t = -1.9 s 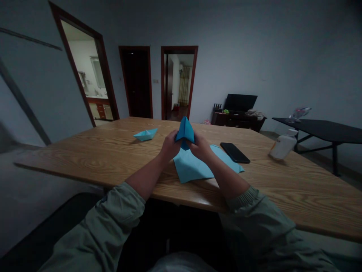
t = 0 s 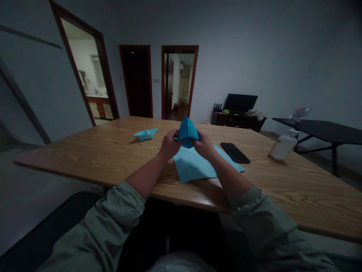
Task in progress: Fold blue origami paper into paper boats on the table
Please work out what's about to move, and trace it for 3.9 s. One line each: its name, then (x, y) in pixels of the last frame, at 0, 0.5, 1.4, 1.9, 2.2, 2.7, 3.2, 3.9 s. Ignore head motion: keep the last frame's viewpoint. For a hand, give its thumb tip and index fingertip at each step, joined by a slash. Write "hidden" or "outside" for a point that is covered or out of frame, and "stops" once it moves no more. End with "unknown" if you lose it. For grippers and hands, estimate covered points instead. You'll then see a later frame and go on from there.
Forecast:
dark blue paper boat: (187, 131) (186, 132) (182, 132) (176, 133) (174, 134) (176, 139) (177, 139) (168, 139)
left hand: (183, 138)/(185, 134) (183, 138)/(185, 137) (176, 128)/(177, 124) (166, 123)/(168, 124) (164, 122)/(164, 126) (166, 125)/(166, 131) (169, 128)/(168, 133) (166, 132)/(160, 132)
right hand: (189, 139)/(187, 134) (190, 141)/(188, 139) (190, 141)/(193, 121) (190, 140)/(196, 119) (190, 139)/(194, 121) (184, 144)/(184, 131) (188, 140)/(189, 129) (187, 142)/(188, 132)

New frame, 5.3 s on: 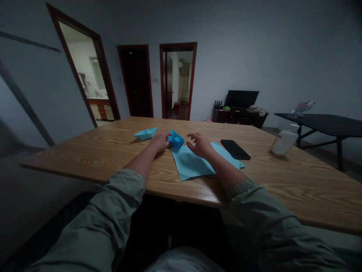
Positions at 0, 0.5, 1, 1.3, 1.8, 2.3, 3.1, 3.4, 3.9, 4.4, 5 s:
dark blue paper boat: (175, 141) (179, 137) (182, 136) (177, 137) (170, 139) (187, 149) (178, 150) (180, 149) (172, 137) (165, 131) (165, 133)
left hand: (168, 142)/(173, 136) (154, 132)/(154, 126) (174, 137)/(174, 134) (168, 132)/(166, 131) (165, 131)/(163, 130) (181, 131)/(187, 127) (165, 146)/(167, 145) (167, 144)/(166, 143) (161, 134)/(159, 132) (157, 131)/(154, 130) (166, 136)/(165, 133)
right hand: (188, 143)/(187, 137) (189, 134)/(191, 129) (203, 144)/(202, 142) (205, 144)/(204, 142) (206, 145)/(204, 142) (208, 146)/(206, 143) (208, 147)/(206, 144) (208, 147)/(206, 145) (208, 148)/(206, 146) (207, 148)/(206, 146) (194, 154)/(193, 150)

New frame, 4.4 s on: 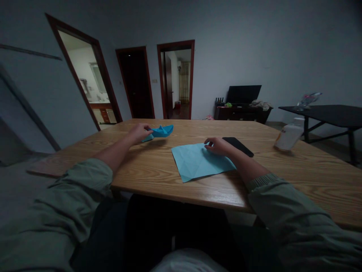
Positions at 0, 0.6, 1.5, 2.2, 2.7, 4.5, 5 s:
light blue paper sheet: (203, 161) (197, 161) (197, 161) (196, 161) (195, 160) (196, 159) (185, 158)
left hand: (153, 132)/(151, 132) (163, 137)/(162, 134) (179, 162)/(171, 154) (177, 163)/(170, 155) (177, 162)/(170, 154) (177, 162)/(170, 154) (178, 155)/(175, 151)
right hand: (206, 147)/(205, 145) (193, 154)/(191, 150) (210, 147)/(213, 143) (213, 143)/(216, 144) (216, 139)/(217, 140) (215, 136)/(213, 140) (187, 152)/(185, 148)

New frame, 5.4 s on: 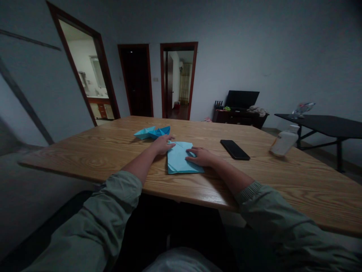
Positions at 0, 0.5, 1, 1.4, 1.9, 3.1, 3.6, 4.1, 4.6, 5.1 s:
light blue paper sheet: (183, 158) (187, 159) (188, 149) (188, 156) (193, 157) (191, 153) (191, 153) (187, 137) (185, 149) (187, 150)
left hand: (174, 145)/(174, 140) (179, 157)/(177, 146) (177, 142)/(172, 130) (174, 139)/(178, 141) (185, 158)/(189, 151) (191, 160)/(186, 147) (191, 158)/(190, 149) (174, 130)/(174, 135) (175, 147)/(174, 140) (176, 147)/(177, 136)
right hand: (186, 159)/(186, 151) (198, 143)/(198, 142) (197, 149)/(195, 145) (200, 151)/(195, 149) (202, 141)/(196, 139) (198, 149)/(198, 148) (200, 146)/(195, 147) (199, 136)/(197, 137) (200, 147)/(199, 148) (201, 150)/(200, 147)

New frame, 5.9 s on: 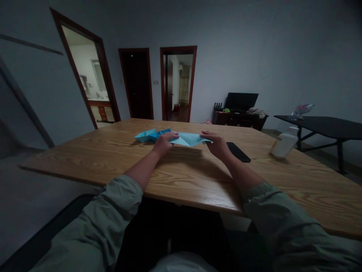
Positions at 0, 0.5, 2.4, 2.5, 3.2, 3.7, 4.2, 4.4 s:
light blue paper sheet: (188, 140) (190, 153) (195, 164) (194, 164) (189, 154) stops
left hand: (173, 144)/(180, 139) (175, 153)/(179, 152) (187, 163)/(186, 157) (191, 163)/(191, 157) (186, 164)/(188, 156) (186, 159)/(188, 158) (176, 150)/(175, 146) (175, 152)/(171, 149)
right hand: (206, 142)/(200, 137) (208, 157)/(203, 156) (184, 161)/(180, 161) (191, 154)/(186, 153) (196, 165)/(194, 155) (197, 159)/(194, 157) (202, 153)/(199, 148) (202, 154)/(199, 148)

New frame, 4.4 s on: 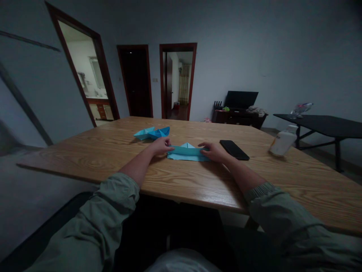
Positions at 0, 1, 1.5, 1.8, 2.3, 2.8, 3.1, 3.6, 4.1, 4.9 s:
light blue paper sheet: (187, 153) (188, 153) (188, 152) (188, 153) (189, 153) (194, 153) (195, 145) (184, 132) (182, 135) (189, 150)
left hand: (174, 149)/(170, 147) (174, 153)/(178, 151) (174, 153)/(178, 151) (175, 152)/(178, 149) (183, 154)/(184, 152) (193, 165)/(192, 151) (188, 158)/(191, 145) (180, 136)/(182, 135) (183, 139)/(185, 136) (179, 159)/(181, 151)
right hand: (201, 151)/(198, 146) (205, 152)/(202, 146) (205, 152)/(204, 151) (205, 153)/(202, 153) (202, 154)/(200, 151) (201, 148)/(202, 150) (202, 144)/(200, 141) (194, 140)/(197, 128) (183, 155)/(184, 136) (200, 154)/(198, 153)

